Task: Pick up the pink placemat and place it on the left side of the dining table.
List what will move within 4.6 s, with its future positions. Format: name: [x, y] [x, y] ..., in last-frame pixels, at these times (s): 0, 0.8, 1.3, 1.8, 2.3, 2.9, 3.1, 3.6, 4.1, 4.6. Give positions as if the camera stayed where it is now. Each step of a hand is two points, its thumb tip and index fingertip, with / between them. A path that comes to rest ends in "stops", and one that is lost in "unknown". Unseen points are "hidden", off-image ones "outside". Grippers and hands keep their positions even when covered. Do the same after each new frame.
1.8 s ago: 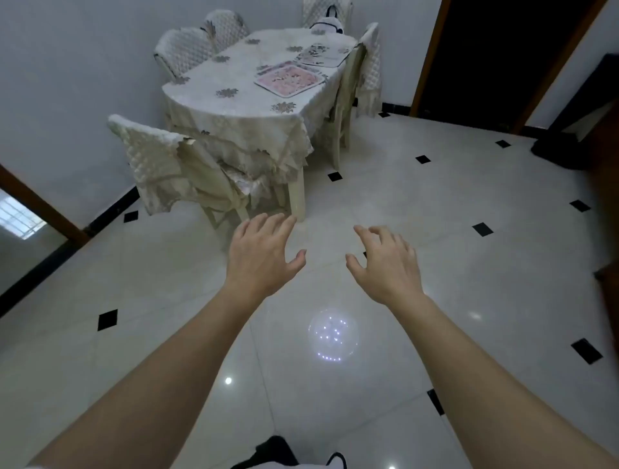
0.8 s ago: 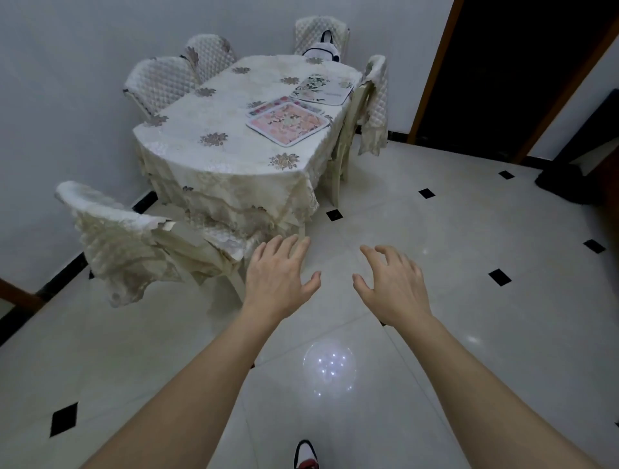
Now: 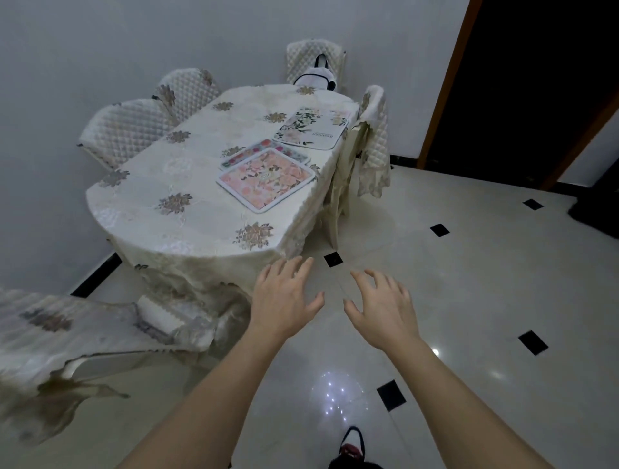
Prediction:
pink floral placemat: [266, 179] [266, 179] [266, 179] [267, 178] [268, 191] [265, 182] [254, 167] [233, 162] [235, 209] [225, 284]
left hand: [319, 292]/[306, 263] [331, 187]/[318, 175] [288, 153]/[276, 147] [246, 164]/[230, 170] [248, 180]/[231, 191] [228, 175]/[233, 180] [216, 161]/[221, 169] [196, 157]/[204, 167] [225, 212]/[238, 215] [243, 308]/[259, 304]
right hand: [348, 300]/[356, 274] [347, 195]/[350, 181] [307, 147]/[306, 137] [289, 152]/[287, 146] [287, 160]/[289, 157] [277, 149]/[279, 150] [269, 129]/[270, 133] [248, 120]/[248, 125] [229, 158]/[231, 162] [196, 227]/[199, 231]

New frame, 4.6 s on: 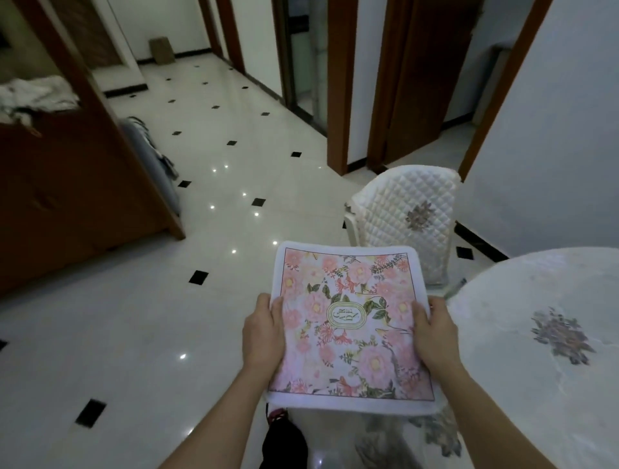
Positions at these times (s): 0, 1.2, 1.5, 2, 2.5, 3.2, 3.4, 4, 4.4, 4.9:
pink floral placemat: [348, 321] [297, 188] [320, 164] [350, 151] [395, 130] [492, 143] [529, 152] outside outside outside
left hand: [277, 299]/[275, 317] [256, 150]/[255, 158] [286, 122]/[285, 131] [327, 105]/[324, 112] [376, 82]/[374, 89] [488, 85]/[482, 92] [529, 92]/[521, 98] outside outside outside
right hand: [417, 303]/[416, 309] [328, 158]/[327, 162] [351, 136]/[351, 140] [380, 127]/[378, 131] [417, 103]/[416, 107] [521, 120]/[517, 124] [562, 126]/[555, 132] outside outside outside

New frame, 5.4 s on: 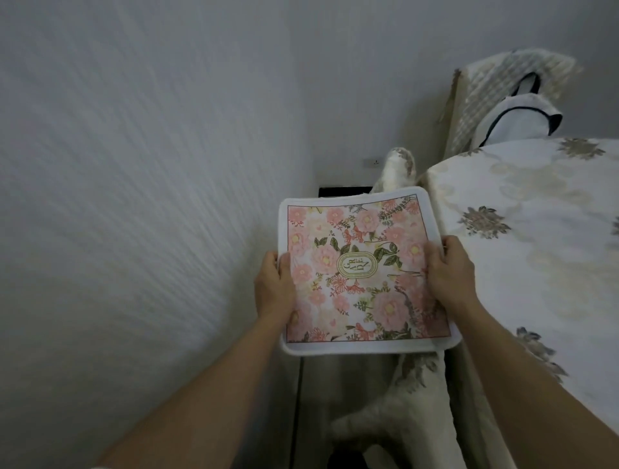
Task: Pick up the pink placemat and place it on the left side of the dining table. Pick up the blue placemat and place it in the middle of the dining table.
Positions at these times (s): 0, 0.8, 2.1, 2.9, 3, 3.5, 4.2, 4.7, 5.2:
pink floral placemat: [361, 269] [367, 171] [502, 150] [522, 218] [517, 221] [508, 228] [505, 233] stops
left hand: [283, 254]/[288, 264] [319, 153]/[320, 163] [480, 110]/[475, 118] [521, 172]/[507, 174] [517, 176]/[505, 178] [508, 183]/[495, 185] [508, 209]/[531, 201] [530, 192]/[551, 195] [560, 171]/[597, 168]
right hand: [430, 241]/[430, 247] [416, 148]/[417, 155] [562, 156]/[555, 165] [567, 243]/[559, 251] [560, 248]/[552, 256] [548, 255]/[539, 265] [518, 235]/[557, 245] [548, 227]/[574, 234] [577, 196]/[617, 198]

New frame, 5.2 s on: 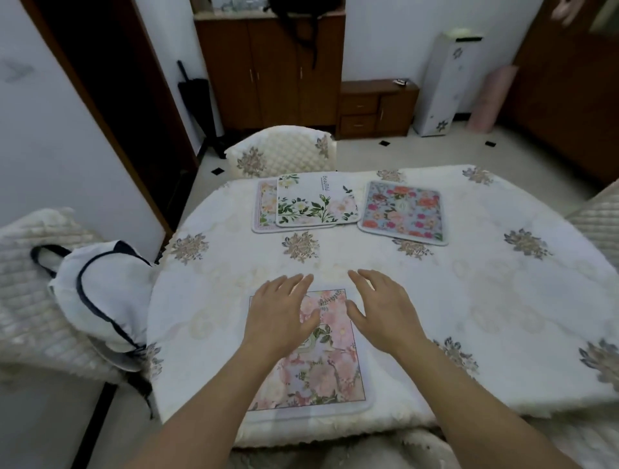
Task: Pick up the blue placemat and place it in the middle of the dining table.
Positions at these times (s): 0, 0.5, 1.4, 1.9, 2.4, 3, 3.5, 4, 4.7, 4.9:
left hand: [317, 309]/[308, 275] [383, 344]/[378, 302] outside outside outside outside outside outside outside outside
right hand: [350, 304]/[355, 277] [413, 341]/[420, 310] outside outside outside outside outside outside outside outside

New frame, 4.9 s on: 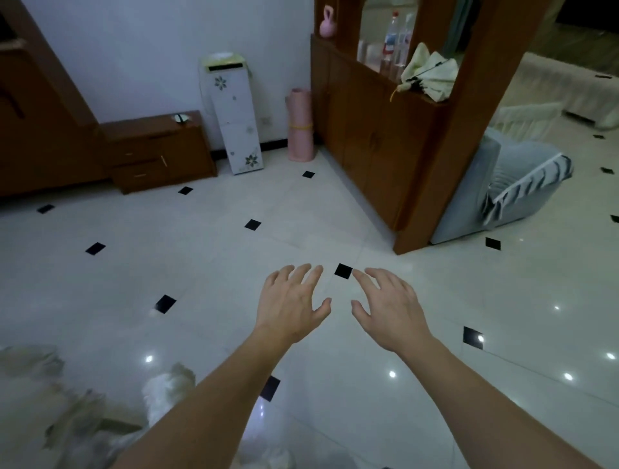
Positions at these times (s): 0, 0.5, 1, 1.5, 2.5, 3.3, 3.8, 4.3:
left hand: [327, 300]/[314, 269] [297, 218]/[285, 201] [248, 182]/[230, 174] [151, 190]/[132, 190] outside outside outside outside
right hand: [355, 302]/[359, 274] [318, 219]/[316, 202] [264, 181]/[257, 168] [169, 185]/[158, 175] outside outside outside outside

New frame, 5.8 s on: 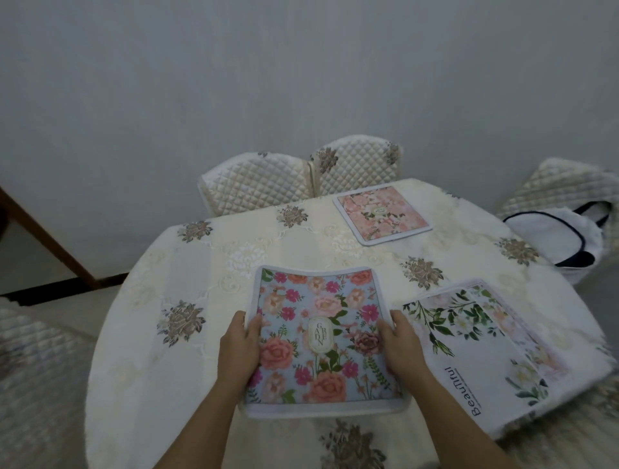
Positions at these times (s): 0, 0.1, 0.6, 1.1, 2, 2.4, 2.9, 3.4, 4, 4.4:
blue floral placemat: [321, 337] [320, 332] [278, 337] outside outside outside outside outside outside outside
left hand: [256, 316]/[256, 333] [253, 311]/[253, 327] [194, 335]/[201, 333] outside unknown
right hand: [381, 320]/[379, 329] [382, 315]/[383, 328] [336, 305]/[336, 318] [200, 395]/[202, 402] outside outside outside outside outside outside

